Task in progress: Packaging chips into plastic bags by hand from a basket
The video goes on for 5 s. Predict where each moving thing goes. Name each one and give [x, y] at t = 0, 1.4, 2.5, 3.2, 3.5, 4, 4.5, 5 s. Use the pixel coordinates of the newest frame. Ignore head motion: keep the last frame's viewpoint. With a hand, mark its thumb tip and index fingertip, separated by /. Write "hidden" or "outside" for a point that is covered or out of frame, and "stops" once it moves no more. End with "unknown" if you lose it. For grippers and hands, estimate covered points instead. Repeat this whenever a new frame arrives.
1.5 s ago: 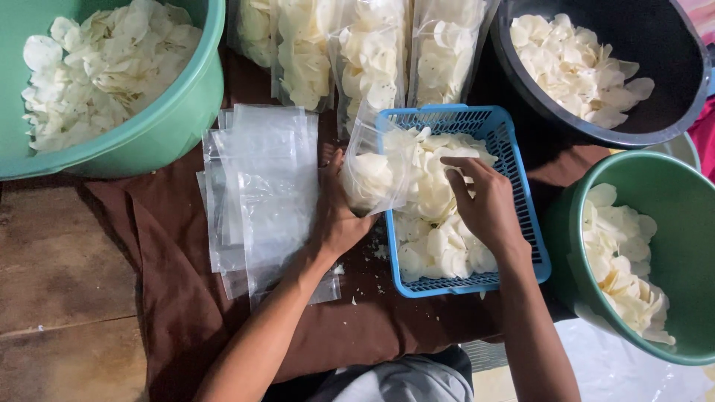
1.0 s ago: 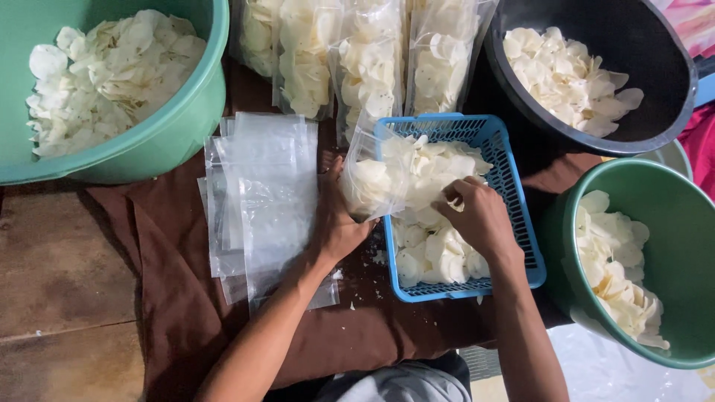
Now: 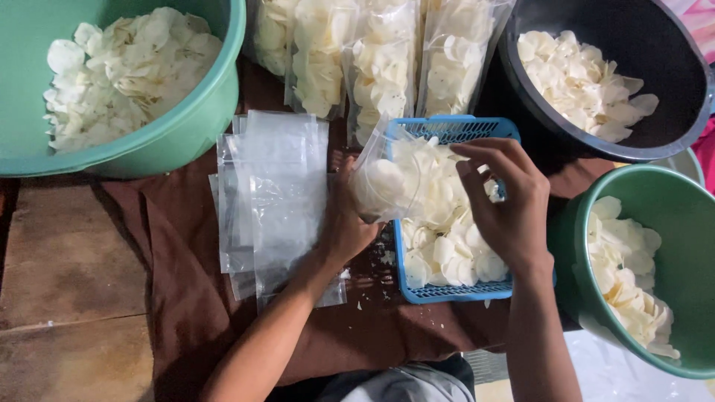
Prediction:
clear plastic bag of chips: [385, 181] [384, 180] [383, 179] [389, 187] [385, 186] [370, 179] [383, 178] [384, 182]
left hand: [392, 208]/[359, 161] [393, 213]/[351, 157] [393, 207]/[351, 158] [391, 214]/[354, 166] [391, 213]/[359, 163] [391, 206]/[341, 152] [392, 214]/[352, 157] [396, 214]/[355, 158]
right hand: [463, 161]/[453, 148] [488, 153]/[487, 157] [442, 202]/[435, 199] [415, 156]/[415, 156] [411, 156]/[417, 160] [447, 171]/[446, 156] [450, 181]/[448, 180] [428, 157]/[431, 154]

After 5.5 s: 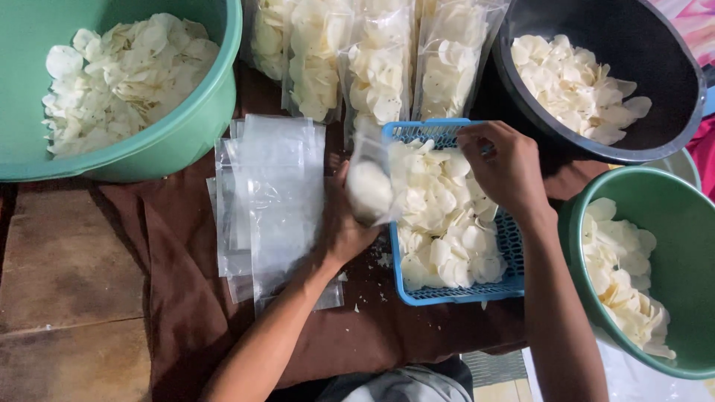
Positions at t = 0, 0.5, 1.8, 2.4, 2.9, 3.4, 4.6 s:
clear plastic bag of chips: [371, 183] [379, 182] [384, 188] [382, 183] [383, 183] [383, 178] [385, 187]
right hand: [463, 138]/[461, 135] [445, 168]/[448, 164] [381, 250]/[373, 237] unknown

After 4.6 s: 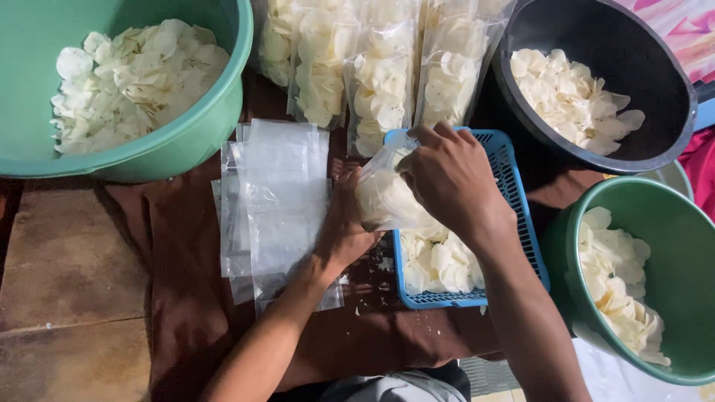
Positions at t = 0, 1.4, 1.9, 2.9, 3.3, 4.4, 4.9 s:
left hand: [386, 219]/[365, 170] [393, 226]/[354, 172] [388, 223]/[361, 170] [385, 227]/[352, 159] [395, 230]/[364, 173] [391, 224]/[357, 170] [392, 226]/[359, 169]
right hand: [409, 169]/[407, 169] [427, 196]/[428, 187] [415, 176]/[406, 187] [475, 189]/[468, 172] [481, 183]/[475, 172] [434, 216]/[440, 209] [470, 196]/[465, 192]

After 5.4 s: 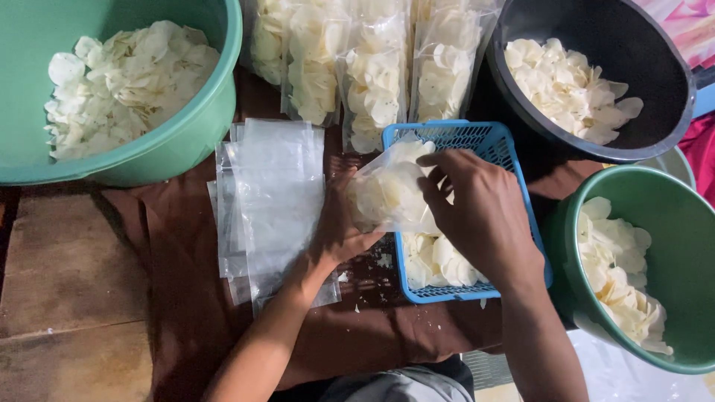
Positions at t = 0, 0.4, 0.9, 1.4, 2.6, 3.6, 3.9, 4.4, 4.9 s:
clear plastic bag of chips: [388, 194] [386, 194] [388, 196] [372, 179] [385, 190] [388, 207] [386, 206] [385, 202] [391, 202]
left hand: [385, 227]/[356, 172] [388, 228]/[360, 171] [387, 228]/[361, 173] [391, 216]/[339, 163] [403, 234]/[361, 169] [394, 241]/[363, 177] [394, 243]/[365, 178] [400, 231]/[360, 169] [398, 235]/[355, 182]
right hand: [427, 186]/[429, 166] [415, 186]/[414, 186] [419, 189]/[410, 187] [477, 185]/[470, 174] [450, 208]/[449, 178] [423, 217]/[422, 205] [416, 214]/[410, 206] [431, 199]/[410, 194] [442, 196]/[438, 182]

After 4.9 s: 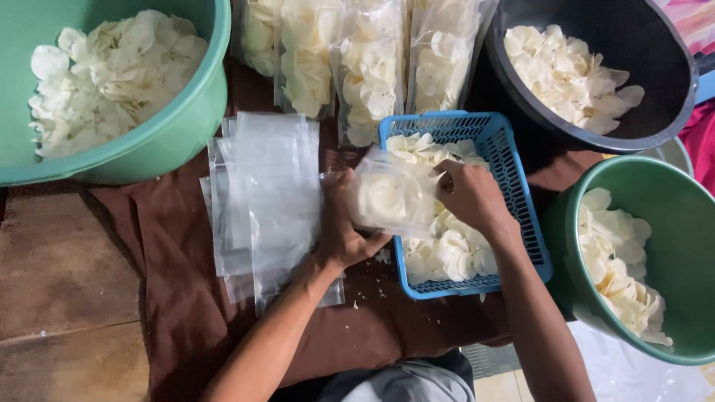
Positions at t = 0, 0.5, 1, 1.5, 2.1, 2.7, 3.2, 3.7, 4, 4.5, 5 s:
clear plastic bag of chips: [390, 197] [393, 195] [394, 201] [391, 204] [394, 203] [383, 187] [382, 188] [389, 200] [389, 200] [369, 175] [369, 178]
left hand: [397, 229]/[353, 176] [394, 225]/[355, 171] [396, 229]/[362, 176] [396, 232]/[365, 179] [395, 233]/[365, 179] [393, 222]/[348, 166] [388, 219]/[347, 167] [390, 232]/[357, 175] [392, 230]/[361, 176] [386, 214]/[339, 159] [388, 217]/[343, 163]
right hand: [442, 189]/[438, 175] [480, 187]/[488, 174] [434, 189]/[439, 184] [426, 199]/[420, 191] [434, 202]/[433, 197] [448, 164]/[442, 157] [437, 185]/[440, 182] [419, 183]/[415, 179] [407, 174]/[408, 176] [429, 165]/[429, 158] [426, 186]/[426, 182]

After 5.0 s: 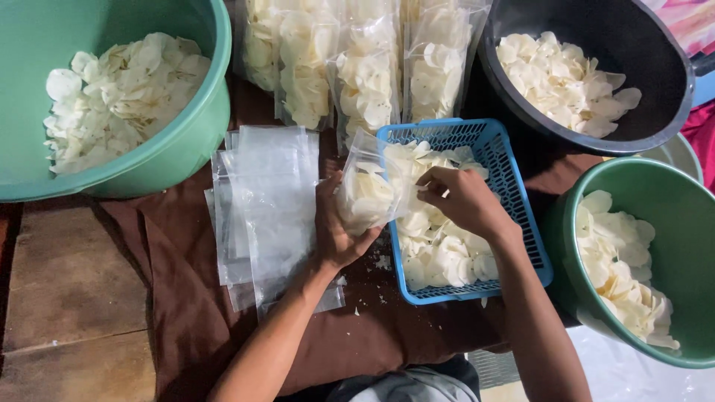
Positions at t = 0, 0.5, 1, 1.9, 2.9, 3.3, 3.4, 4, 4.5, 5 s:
clear plastic bag of chips: [368, 188] [376, 191] [382, 205] [387, 196] [387, 197] [387, 197] [387, 197] [389, 201] [393, 209] [383, 197]
left hand: [387, 226]/[342, 174] [384, 226]/[347, 174] [393, 234]/[360, 182] [392, 234]/[354, 177] [393, 231]/[354, 178] [391, 229]/[355, 178] [392, 229]/[356, 179] [393, 232]/[357, 180] [394, 241]/[365, 189] [389, 229]/[352, 180]
right hand: [424, 194]/[425, 190] [447, 173]/[460, 162] [404, 188]/[412, 194] [480, 239]/[484, 230] [444, 230]/[439, 200] [438, 215]/[432, 205] [430, 230]/[430, 213] [465, 200]/[463, 199] [430, 198]/[436, 200] [450, 195]/[449, 185]

